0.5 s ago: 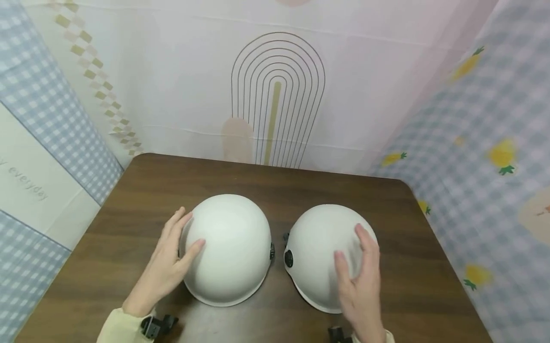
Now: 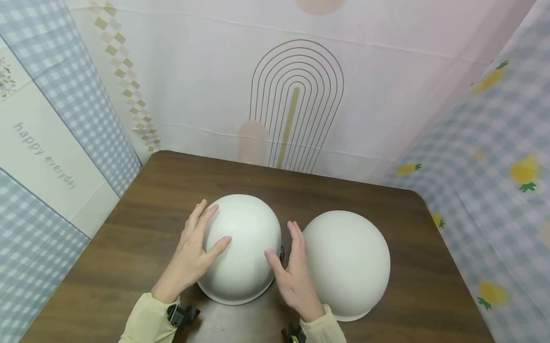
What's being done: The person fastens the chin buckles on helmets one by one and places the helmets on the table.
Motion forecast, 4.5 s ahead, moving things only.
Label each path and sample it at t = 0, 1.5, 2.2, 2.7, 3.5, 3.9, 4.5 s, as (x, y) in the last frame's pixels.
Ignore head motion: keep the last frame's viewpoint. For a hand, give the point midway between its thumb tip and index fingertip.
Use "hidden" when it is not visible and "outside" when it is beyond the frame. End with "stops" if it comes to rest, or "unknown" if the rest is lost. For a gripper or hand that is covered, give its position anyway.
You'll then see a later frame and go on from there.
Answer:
left hand: (225, 221) (228, 221) (225, 222) (221, 220) (215, 219) (213, 219) (208, 219)
right hand: (281, 234) (274, 230) (272, 229) (270, 226) (266, 225) (263, 225) (258, 228)

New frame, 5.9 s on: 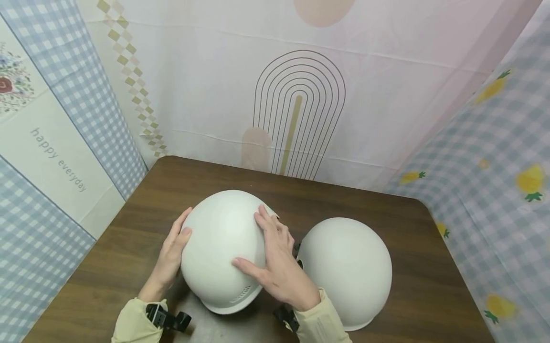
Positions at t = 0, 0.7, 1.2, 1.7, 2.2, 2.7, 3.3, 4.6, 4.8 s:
left hand: (192, 217) (188, 216) (190, 218) (189, 219) (190, 214) (225, 216) (217, 213) (208, 213) (226, 214)
right hand: (246, 235) (240, 233) (238, 232) (236, 230) (234, 228) (232, 228) (243, 222) (238, 219) (239, 216)

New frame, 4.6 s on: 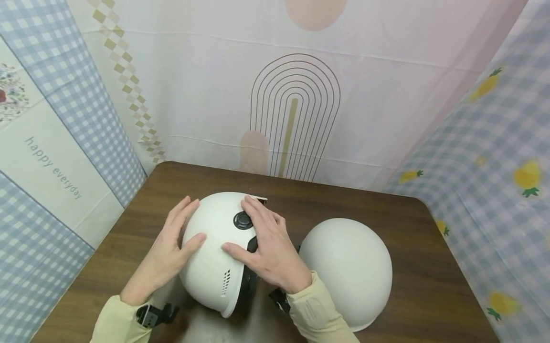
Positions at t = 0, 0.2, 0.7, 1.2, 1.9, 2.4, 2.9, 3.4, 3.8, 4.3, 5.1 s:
left hand: (206, 217) (224, 217) (246, 228) (243, 227) (226, 226) (220, 228) (219, 231) (220, 228) (220, 227) (210, 231) (200, 231)
right hand: (236, 222) (237, 219) (243, 219) (272, 218) (250, 259) (243, 270) (242, 270) (244, 269) (245, 269) (252, 262) (258, 257)

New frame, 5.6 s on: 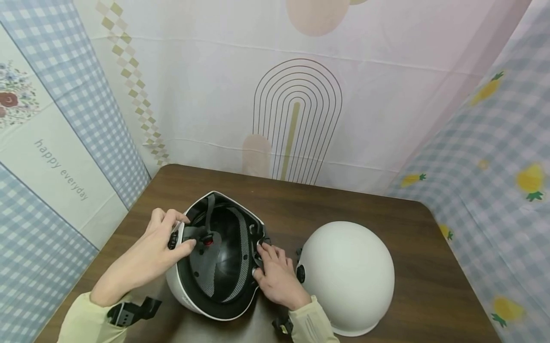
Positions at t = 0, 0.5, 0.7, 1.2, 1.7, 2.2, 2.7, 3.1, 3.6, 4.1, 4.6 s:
left hand: (194, 231) (187, 233) (184, 236) (186, 243) (183, 248) (182, 250) (182, 237) (204, 237) (202, 239) (199, 241) (200, 244)
right hand: (260, 256) (266, 248) (267, 247) (271, 244) (269, 242) (268, 242) (268, 239) (282, 234) (273, 263) (273, 273) (305, 249)

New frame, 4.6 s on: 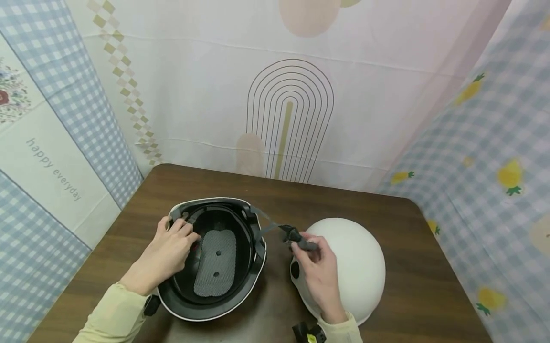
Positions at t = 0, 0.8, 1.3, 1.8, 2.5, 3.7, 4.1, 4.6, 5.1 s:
left hand: (195, 242) (204, 228) (204, 227) (199, 222) (189, 214) (200, 219) (204, 223) (210, 226) (213, 229)
right hand: (299, 245) (354, 228) (354, 217) (396, 232) (357, 218) (286, 216) (268, 221) (243, 236) (233, 236)

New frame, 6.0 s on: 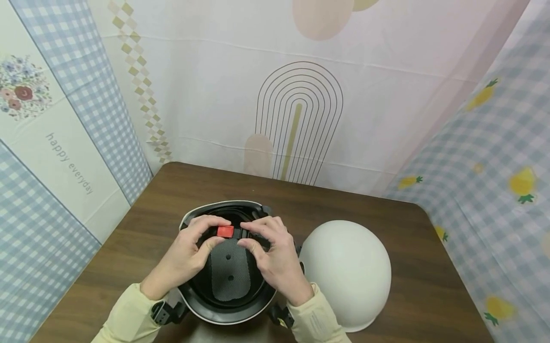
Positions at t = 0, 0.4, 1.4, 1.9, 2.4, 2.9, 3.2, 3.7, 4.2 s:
white helmet with black lining: (229, 262) (231, 262) (229, 260) (224, 257) (226, 256) (224, 254) (220, 255) stops
left hand: (229, 232) (235, 238) (205, 228) (179, 229) (186, 227) (188, 224) (192, 219) (212, 213) (218, 207)
right hand: (242, 234) (240, 237) (242, 254) (259, 243) (266, 241) (266, 247) (262, 250) (253, 256) (253, 259)

